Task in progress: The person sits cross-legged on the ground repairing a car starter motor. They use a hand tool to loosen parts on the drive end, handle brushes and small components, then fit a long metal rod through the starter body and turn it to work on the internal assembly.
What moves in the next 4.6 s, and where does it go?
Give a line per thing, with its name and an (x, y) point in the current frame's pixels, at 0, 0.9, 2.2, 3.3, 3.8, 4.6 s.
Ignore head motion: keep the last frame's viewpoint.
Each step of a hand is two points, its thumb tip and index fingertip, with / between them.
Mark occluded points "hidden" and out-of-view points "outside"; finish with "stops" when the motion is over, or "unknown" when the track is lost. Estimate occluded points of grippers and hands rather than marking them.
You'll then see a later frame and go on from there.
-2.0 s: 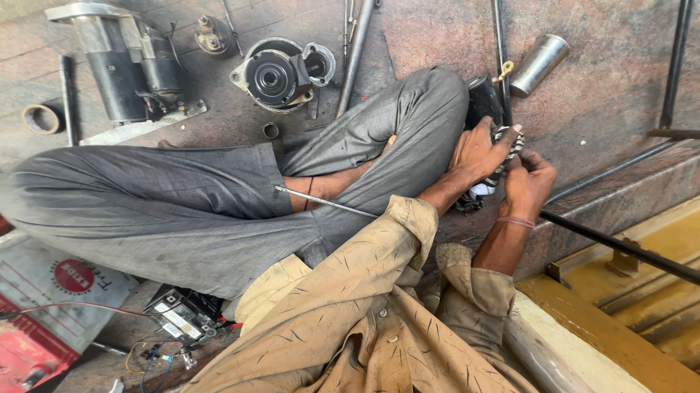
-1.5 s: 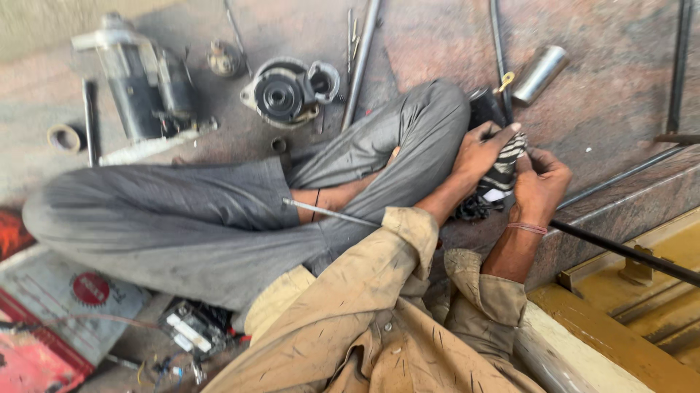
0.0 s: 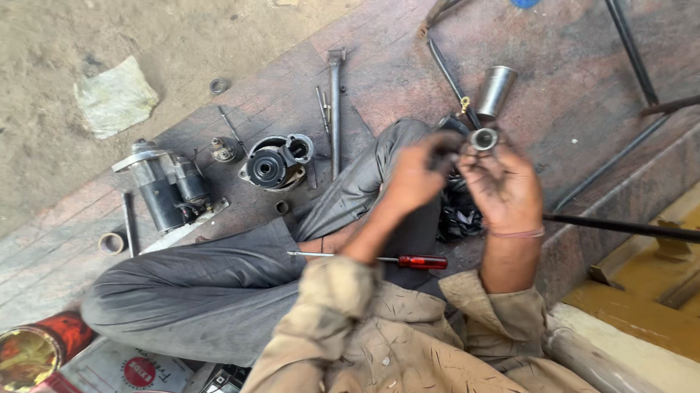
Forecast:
small cylindrical solenoid plunger: (483, 140) (346, 151) (330, 141) (349, 149) (326, 142) (326, 142)
starter motor drive-end housing: (273, 165) (273, 165) (301, 163) (320, 167) (296, 160) (296, 160)
grey starter solenoid with terminals: (225, 150) (225, 150) (225, 150) hidden (243, 145) (224, 134)
left hand: (452, 165)/(460, 141) (289, 189)/(270, 146) (308, 189)/(284, 140) (250, 170)/(223, 125) (262, 162)/(235, 125) (234, 144)/(186, 130)
right hand: (501, 145)/(491, 134) (331, 165)/(330, 141) (314, 157)/(319, 131) (342, 151)/(339, 144) (336, 146)/(340, 134) (369, 141)/(375, 129)

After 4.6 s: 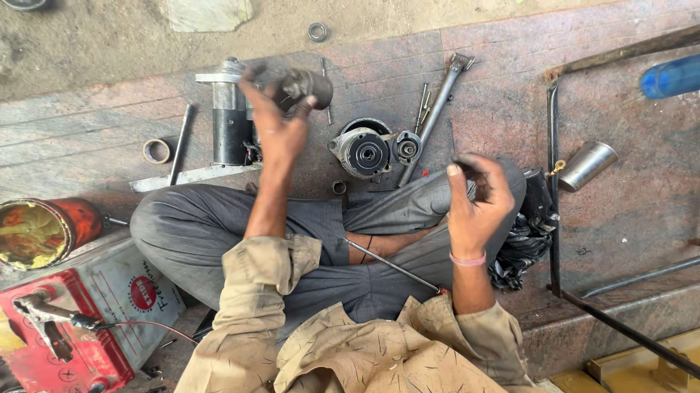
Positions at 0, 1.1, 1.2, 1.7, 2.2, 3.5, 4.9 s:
starter motor drive-end housing: (370, 153) (370, 153) (370, 153) (380, 143) (387, 142) (402, 140) (392, 142)
grey starter solenoid with terminals: (304, 90) (378, 215) (394, 202) (413, 144) (382, 148) (393, 133) (420, 145)
left hand: (307, 102)/(267, 67) (392, 179)/(411, 159) (390, 171)/(391, 145) (362, 121)/(345, 101) (383, 129)/(362, 98) (390, 162)/(387, 106) (385, 167)/(387, 123)
right hand: (451, 166)/(465, 157) (399, 230)/(399, 170) (423, 211)/(420, 158) (429, 156)/(458, 106) (409, 163)/(426, 121) (419, 159)/(435, 113) (420, 169)/(432, 118)

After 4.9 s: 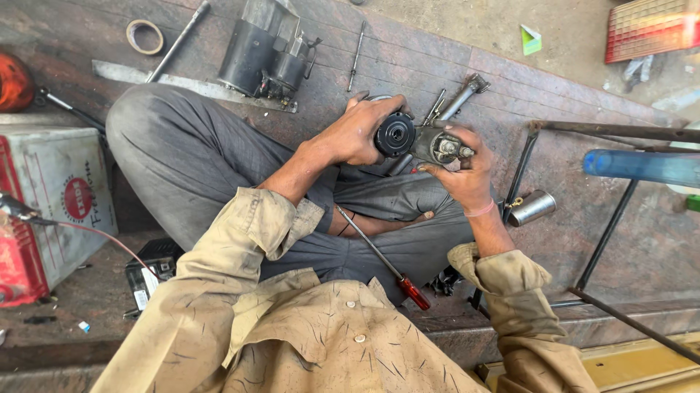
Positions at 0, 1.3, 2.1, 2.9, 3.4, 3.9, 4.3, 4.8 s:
starter motor drive-end housing: (396, 135) (400, 143) (409, 157) (394, 135) (390, 129) (382, 121) (380, 123) (384, 129)
grey starter solenoid with terminals: (442, 147) (446, 167) (419, 125) (374, 78) (365, 69) (351, 64) (349, 64) (356, 70)
left hand: (385, 156)/(403, 116) (431, 173)/(460, 161) (420, 164)/(414, 93) (406, 124)/(354, 42) (398, 118)/(344, 40) (392, 106)/(329, 35) (390, 108)/(326, 35) (393, 115)/(334, 38)
right hand: (415, 169)/(446, 127) (431, 175)/(455, 150) (403, 149)/(426, 122) (396, 175)/(413, 157) (398, 169)/(414, 161) (395, 162)/(412, 153) (396, 166)/(412, 157) (402, 156)/(386, 171)

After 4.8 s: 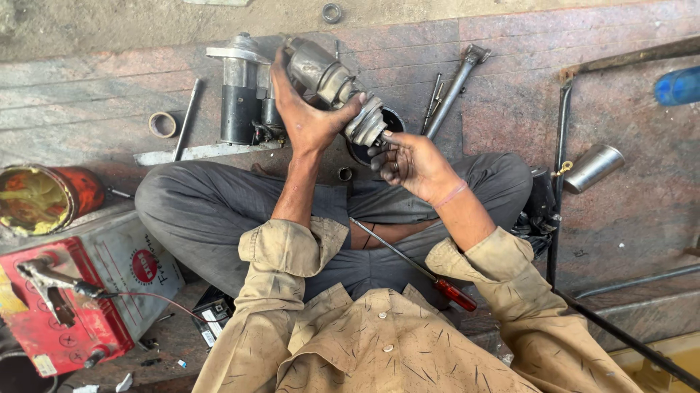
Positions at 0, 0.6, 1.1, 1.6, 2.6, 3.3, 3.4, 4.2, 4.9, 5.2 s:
grey starter solenoid with terminals: (312, 67) (320, 63) (320, 63) (333, 66) (324, 63) (323, 65) (323, 65) (321, 63) (323, 66) (327, 70)
short metal bolt: (440, 96) (440, 96) (440, 96) (440, 96) hidden (378, 96) (378, 94) (370, 95) (368, 96) (368, 102)
left hand: (361, 97)/(283, 47) (369, 99)/(293, 39) (368, 103)/(293, 39) (376, 106)/(304, 40) (371, 107)/(302, 36) (366, 112)/(302, 39) (366, 111)/(300, 38) (367, 109)/(299, 37) (367, 113)/(300, 39) (368, 119)/(307, 42)
right hand: (390, 133)/(379, 152) (390, 135)/(378, 150) (386, 140)/(380, 153) (378, 156)/(386, 151) (434, 103)/(435, 94) (384, 111)/(387, 102) (383, 109)/(385, 100) (378, 103)/(381, 95) (375, 99)/(381, 83) (369, 105)/(373, 83)

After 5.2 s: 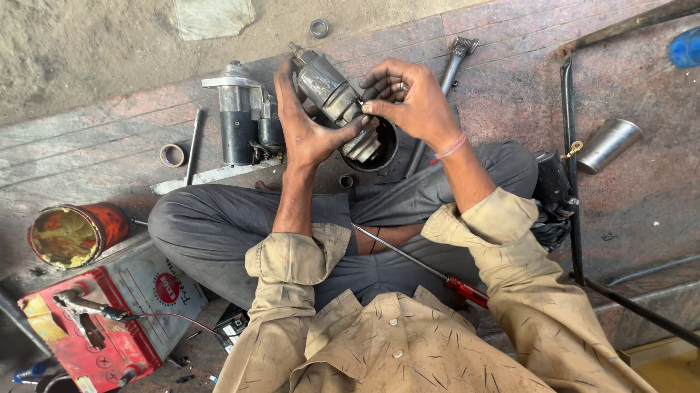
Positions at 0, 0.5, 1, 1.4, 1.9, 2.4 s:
starter motor drive-end housing: (354, 129) (363, 128) (370, 123) (387, 116) (401, 120) (398, 110)
grey starter solenoid with terminals: (319, 80) (334, 80) (343, 76) (362, 72) (368, 67) (373, 63)
left hand: (364, 121)/(297, 57) (375, 121)/(300, 55) (385, 117)/(312, 53) (404, 112)/(327, 49) (413, 99)/(360, 52) (415, 102)/(336, 45)
right hand: (363, 107)/(364, 86) (374, 105)/(375, 80) (397, 129)/(386, 88) (409, 130)/(406, 75) (464, 109)/(468, 107) (437, 120)/(433, 92)

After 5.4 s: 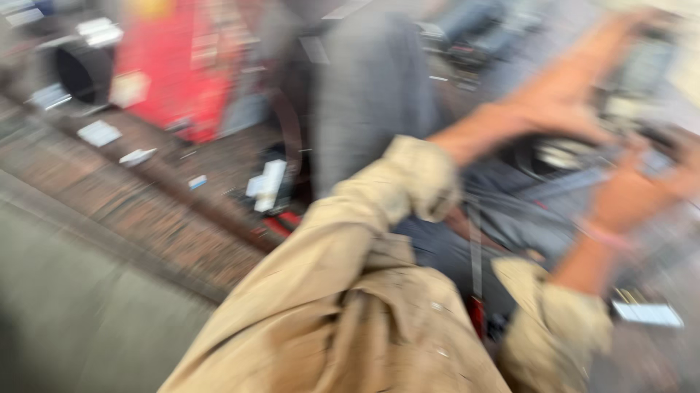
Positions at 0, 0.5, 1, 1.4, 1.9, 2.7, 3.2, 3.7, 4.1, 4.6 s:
starter motor drive-end housing: (596, 136) (583, 136) (577, 142) (577, 142) (586, 144) (611, 146) (620, 147) (623, 149) (617, 143) (612, 149)
grey starter solenoid with terminals: (643, 66) (631, 70) (622, 75) (612, 82) (600, 97) (623, 98) (631, 98) (631, 105) (626, 103) (624, 111)
short metal bolt: hidden (627, 133) (625, 131) (611, 142) (595, 154) (615, 149) (608, 150) stops
left hand: (612, 136)/(642, 14) (607, 138)/(640, 22) (599, 140)/(634, 30) (577, 157)/(627, 33) (565, 170)/(625, 42) (617, 120)/(619, 53) (623, 119)/(628, 54) (612, 179)/(646, 52) (599, 164)/(668, 45) (594, 170)/(663, 53)
right hand: (634, 147)/(690, 138) (627, 136)/outside (623, 135)/outside (602, 147)/(650, 128) (596, 156)/(633, 142) (612, 151)/(623, 150) (608, 154)/(620, 153) (607, 154)/(618, 154) (608, 154)/(618, 151) (611, 156)/(630, 151)

